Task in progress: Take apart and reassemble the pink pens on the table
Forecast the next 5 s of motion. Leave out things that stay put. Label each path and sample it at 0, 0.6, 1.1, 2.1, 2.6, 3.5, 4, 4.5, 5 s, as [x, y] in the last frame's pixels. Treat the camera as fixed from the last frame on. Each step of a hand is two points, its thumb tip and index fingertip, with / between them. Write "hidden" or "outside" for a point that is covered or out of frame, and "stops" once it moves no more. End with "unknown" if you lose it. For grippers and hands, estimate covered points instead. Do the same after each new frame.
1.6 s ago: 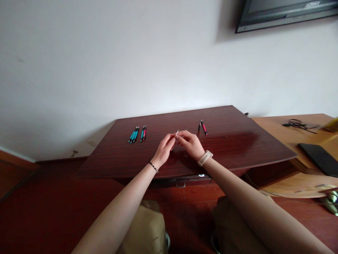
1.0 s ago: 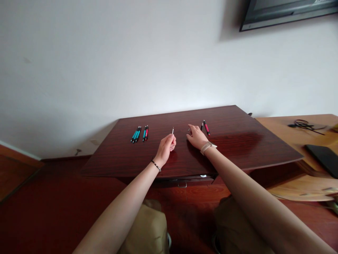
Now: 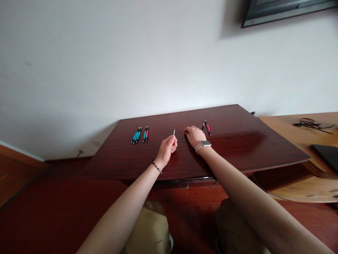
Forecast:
pink pen (barrel with refill): [173, 138] [174, 138] [176, 140] [178, 141] stops
left hand: [174, 136]/[174, 145] [175, 137]/[175, 146] [178, 138]/[177, 147] [180, 139]/[178, 147] [183, 144]/[179, 147] [180, 142]/[184, 144] stops
right hand: [187, 132]/[185, 133] [184, 136]/[181, 133] [186, 128]/[188, 124] [181, 134]/[183, 127] [179, 136]/[180, 131] [182, 133]/[184, 132] [182, 133]/[183, 134] [183, 133]/[182, 133] [181, 136]/[182, 136]

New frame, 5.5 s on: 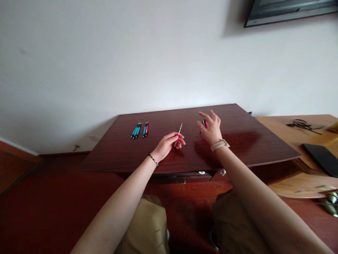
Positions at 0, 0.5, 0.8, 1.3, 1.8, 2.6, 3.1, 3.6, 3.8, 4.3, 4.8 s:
black pen tip section: [203, 122] [201, 124] [200, 125] [192, 122] [189, 123] [187, 126] [184, 130] [182, 132] [182, 132] [184, 136] [189, 136]
right hand: [200, 122]/[200, 114] [192, 128]/[196, 123] [194, 124]/[196, 120] [194, 121]/[193, 118] [191, 122]/[190, 119] [189, 124]/[188, 122] [185, 128]/[184, 126] [183, 131]/[182, 129] [183, 131]/[184, 130] [183, 134]/[185, 130] [188, 132]/[189, 133]

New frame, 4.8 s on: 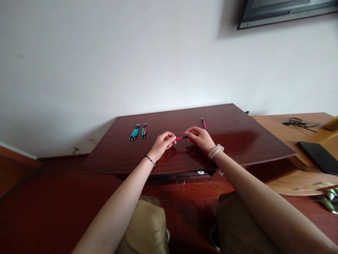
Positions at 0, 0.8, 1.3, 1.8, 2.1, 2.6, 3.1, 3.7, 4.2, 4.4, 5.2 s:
pink pen (barrel with refill): [178, 138] [177, 132] [177, 131] [179, 132] [178, 131] [178, 131] [178, 130] [178, 131] stops
black pen tip section: [185, 137] [185, 132] [186, 130] [188, 130] [187, 130] [187, 132] stops
left hand: [176, 137]/[174, 139] [168, 133]/[167, 133] [166, 132]/[165, 132] [168, 133]/[167, 133] [168, 134]/[167, 134] [167, 134]/[166, 134] [167, 133]/[168, 130] [167, 132]/[166, 133] stops

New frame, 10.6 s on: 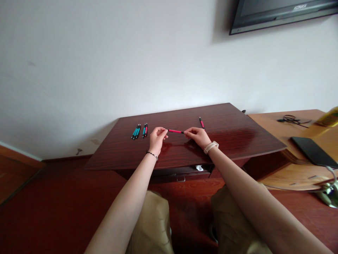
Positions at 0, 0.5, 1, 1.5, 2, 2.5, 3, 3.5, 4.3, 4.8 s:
pink pen (barrel with refill): [176, 131] [176, 132] [176, 132] [176, 132] [176, 131] [176, 130] [176, 129] [176, 131] [184, 131] [192, 132]
black pen tip section: [183, 132] [182, 133] [183, 133] [183, 133] [183, 133] [183, 131] [183, 130] [183, 131] [192, 122] [194, 121]
left hand: [168, 131]/[165, 131] [167, 130]/[166, 131] [168, 131]/[166, 131] [167, 131]/[166, 132] [168, 130]/[166, 131] [167, 129]/[165, 130] [167, 129]/[166, 130] [170, 130]/[168, 129] [182, 136]/[181, 136] [189, 145]/[190, 145]
right hand: [184, 133]/[186, 135] [184, 134]/[185, 136] [184, 133]/[185, 136] [184, 134]/[185, 136] [185, 133]/[185, 135] [184, 134]/[185, 131] [185, 133]/[186, 131] [184, 133]/[185, 132] [187, 128]/[184, 130] [193, 125]/[196, 123]

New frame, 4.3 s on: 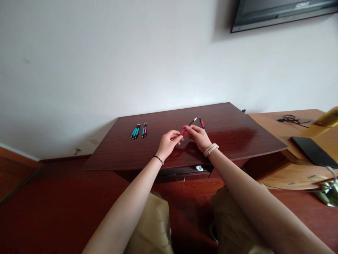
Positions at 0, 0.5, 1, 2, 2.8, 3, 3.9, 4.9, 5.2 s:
pink pen (barrel with refill): [184, 131] [192, 132] [210, 122] [209, 121] [208, 121] [209, 122] [210, 122] [204, 123] [205, 124]
black pen tip section: [192, 122] [194, 121] [214, 114] [208, 116] [207, 117] [208, 118] [208, 118] [202, 119] [203, 119]
left hand: [182, 137]/[181, 136] [189, 145]/[191, 145] [186, 154]/[189, 156] [188, 156]/[191, 157] [189, 157]/[191, 158] [190, 156]/[192, 159] [187, 153]/[189, 154] stops
right hand: [187, 128]/[184, 130] [193, 125]/[196, 123] [204, 128]/[209, 118] [207, 129]/[207, 123] [207, 128]/[206, 124] [207, 128]/[206, 125] [211, 128]/[209, 126] [206, 128]/[205, 125] [207, 129]/[206, 126]

